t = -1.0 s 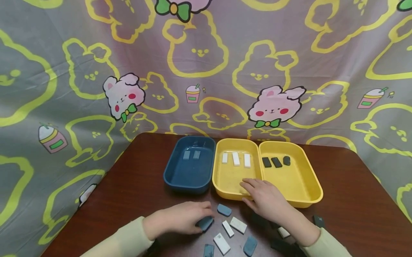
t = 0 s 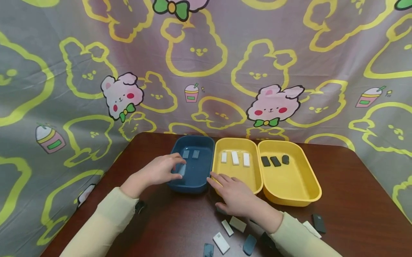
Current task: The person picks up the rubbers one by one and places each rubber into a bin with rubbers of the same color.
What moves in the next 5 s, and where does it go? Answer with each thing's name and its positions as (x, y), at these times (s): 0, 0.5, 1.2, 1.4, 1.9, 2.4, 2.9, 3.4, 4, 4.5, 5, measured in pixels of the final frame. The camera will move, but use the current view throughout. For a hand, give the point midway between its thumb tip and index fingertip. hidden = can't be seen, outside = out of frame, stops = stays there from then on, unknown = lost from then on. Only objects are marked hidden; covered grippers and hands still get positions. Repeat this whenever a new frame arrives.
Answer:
blue rubber: (182, 170) (192, 150) (207, 152) stops
left hand: (184, 173) (195, 154) (207, 155) (208, 157) (207, 158) (200, 148) (187, 168) (191, 213) (209, 248) (210, 253) (210, 255)

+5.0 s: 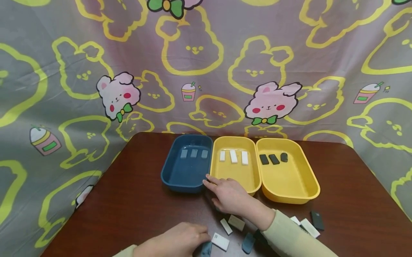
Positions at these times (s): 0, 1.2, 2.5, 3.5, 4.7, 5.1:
blue rubber with dark marks: (206, 249) (178, 173) (181, 164) stops
left hand: (209, 255) (179, 177) (181, 166) (182, 167) (199, 185) (219, 210)
right hand: (207, 192) (207, 192) (207, 192) (206, 192) (231, 188) (242, 193)

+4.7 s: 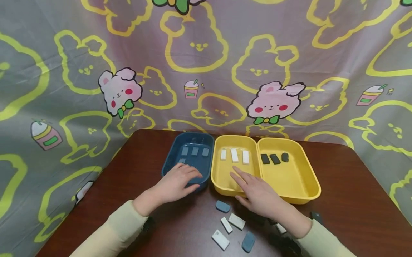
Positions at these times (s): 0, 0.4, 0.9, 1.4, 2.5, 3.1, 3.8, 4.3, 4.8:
rounded blue rubber: (223, 206) (223, 206) (225, 210) (220, 213) (197, 204) (189, 168) (193, 162) stops
left hand: (201, 184) (220, 209) (226, 214) (221, 215) (201, 205) (193, 170) (195, 164) stops
right hand: (232, 187) (244, 192) (246, 197) (245, 198) (230, 192) (210, 192) stops

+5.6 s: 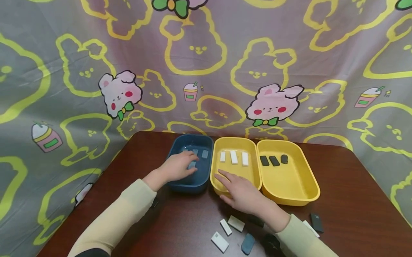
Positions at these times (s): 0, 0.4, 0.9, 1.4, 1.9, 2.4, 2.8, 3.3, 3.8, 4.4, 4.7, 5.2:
rounded blue rubber: (248, 243) (248, 243) (248, 243) (248, 247) (247, 246) (229, 218) (204, 184) (194, 165) (200, 163) (202, 167) stops
left hand: (199, 166) (220, 187) (247, 236) (249, 251) (249, 248) (233, 221) (208, 187) (198, 168) (202, 166) stops
right hand: (217, 187) (238, 184) (258, 192) (265, 196) unknown

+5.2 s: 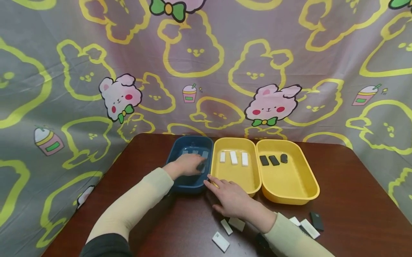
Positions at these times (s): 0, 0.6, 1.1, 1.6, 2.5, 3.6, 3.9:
narrow white rubber: (227, 226) (227, 226) (227, 226) (227, 226) (226, 227) (233, 166) (226, 159)
left hand: (203, 168) (205, 159) (217, 174) (217, 175) unknown
right hand: (207, 195) (218, 191) (225, 211) (228, 224) (227, 229) (233, 171) (227, 163)

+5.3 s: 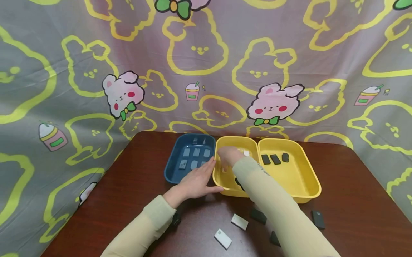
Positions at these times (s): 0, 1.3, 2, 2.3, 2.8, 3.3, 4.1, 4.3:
wide white rubber: (239, 222) (239, 222) (240, 225) (240, 226) (242, 226) (238, 211) (243, 156) (240, 156)
right hand: (223, 166) (233, 187) (236, 224) (240, 226) (241, 226) (238, 215) (242, 160) (239, 160)

